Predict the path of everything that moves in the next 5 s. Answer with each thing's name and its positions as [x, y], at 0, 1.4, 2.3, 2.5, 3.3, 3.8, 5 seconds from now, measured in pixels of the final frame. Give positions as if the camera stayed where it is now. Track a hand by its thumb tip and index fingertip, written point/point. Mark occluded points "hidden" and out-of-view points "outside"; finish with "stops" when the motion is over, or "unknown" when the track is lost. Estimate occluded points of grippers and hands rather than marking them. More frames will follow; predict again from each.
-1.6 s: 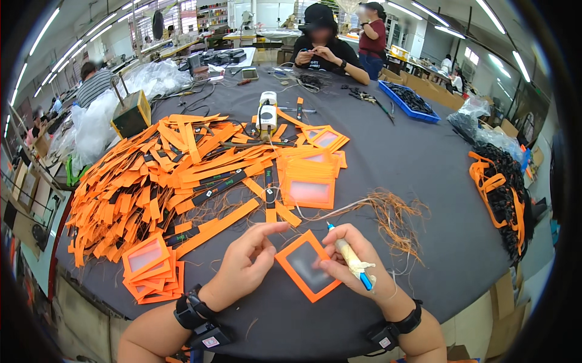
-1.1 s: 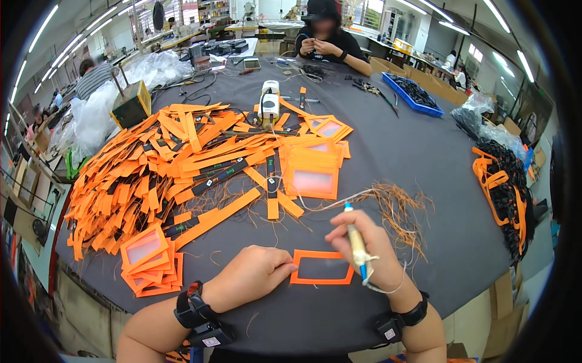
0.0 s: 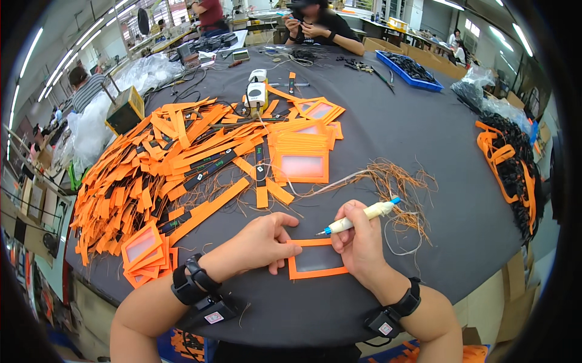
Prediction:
blue heat pen wrapped in tape: [362, 216] [339, 234] [381, 199] [403, 184] [407, 182] [447, 179] [430, 182]
orange-edged clear card window: [318, 259] [311, 264] [318, 261] [319, 259] [138, 248] stops
stack of orange card windows: [301, 153] [301, 153] [301, 153] [301, 153] [301, 153] [305, 154] [280, 218]
left hand: [299, 250]/[293, 229] [285, 246]/[282, 252] [289, 270]/[285, 223] [302, 284]/[308, 241] [153, 266]/[142, 230] [299, 171]/[295, 122] [276, 243]/[284, 183]
right hand: [348, 206]/[343, 219] [309, 233]/[312, 239] [376, 184]/[362, 191] [403, 168]/[389, 174] [407, 163]/[396, 170] [447, 159]/[437, 166] [429, 164]/[418, 174]

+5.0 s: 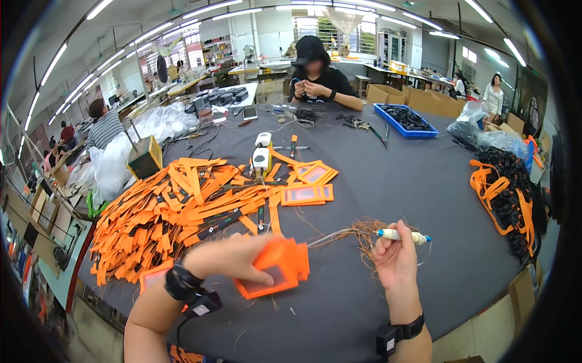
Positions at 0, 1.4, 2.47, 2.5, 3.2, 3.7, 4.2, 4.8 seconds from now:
blue heat pen wrapped in tape: [403, 236] [344, 286] [336, 285] [335, 285] [337, 285] [354, 269] [327, 292] [359, 277]
orange-edged clear card window: hidden [294, 307] [292, 311] [292, 311] [293, 311] [295, 307] [291, 305] [305, 286]
left hand: [268, 285]/[278, 239] [291, 302]/[302, 293] [287, 296]/[303, 295] unknown
right hand: [401, 221]/[392, 230] [313, 278]/[318, 274] [315, 279]/[313, 280] [315, 279]/[313, 280] [316, 279]/[314, 280] [343, 258]/[336, 263] [306, 287]/[307, 275] [336, 269]/[338, 249]

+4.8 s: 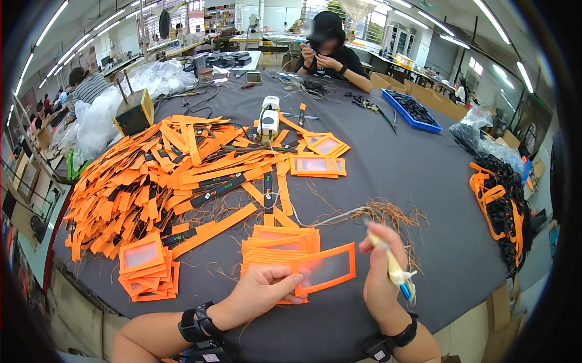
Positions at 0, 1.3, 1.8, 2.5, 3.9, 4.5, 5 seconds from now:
blue heat pen wrapped in tape: [389, 261] [343, 289] [344, 288] [345, 288] [374, 268] [362, 329] [355, 345]
orange-edged clear card window: [324, 270] [323, 269] [323, 269] [324, 268] [328, 271] [312, 314] [289, 331]
left hand: [301, 275]/[309, 280] [302, 278]/[312, 280] [302, 278]/[312, 282] [303, 278]/[311, 282] [287, 290]/[289, 292] [278, 337]/[286, 316] [277, 328]/[291, 320]
right hand: [364, 251]/[368, 228] [315, 286]/[323, 271] [315, 287]/[323, 270] [317, 285]/[325, 269] [342, 262]/[347, 250] [329, 315]/[342, 301] [330, 339]/[332, 321]

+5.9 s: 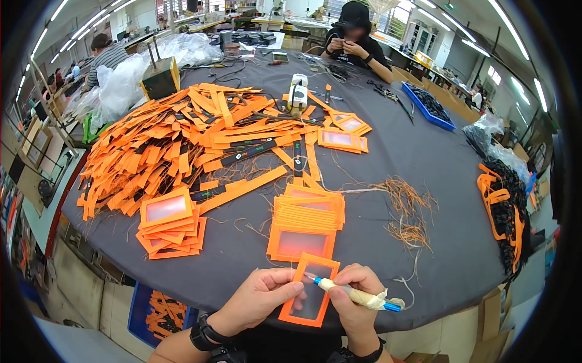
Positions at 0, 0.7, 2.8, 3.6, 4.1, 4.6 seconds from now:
blue heat pen wrapped in tape: [356, 295] [357, 294] [359, 290] [389, 282] [339, 288] [372, 295]
orange-edged clear card window: [310, 289] [310, 290] [312, 292] [318, 272] [295, 278] [295, 281]
left hand: [300, 285]/[313, 279] [300, 286]/[313, 280] [300, 287]/[314, 280] [300, 288]/[311, 270] [276, 306]/[292, 295] [281, 313]/[287, 307]
right hand: [327, 288]/[338, 283] [326, 288]/[339, 280] [330, 283]/[343, 275] [376, 267]/[373, 252] [320, 279]/[332, 263] [338, 292]/[336, 294]

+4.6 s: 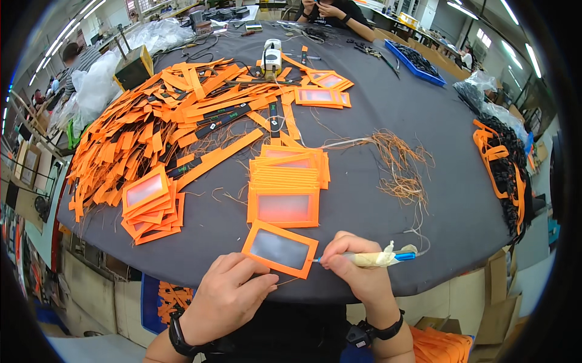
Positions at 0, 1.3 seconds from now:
left hand: [269, 287]/[273, 279] [278, 263]/[281, 260]

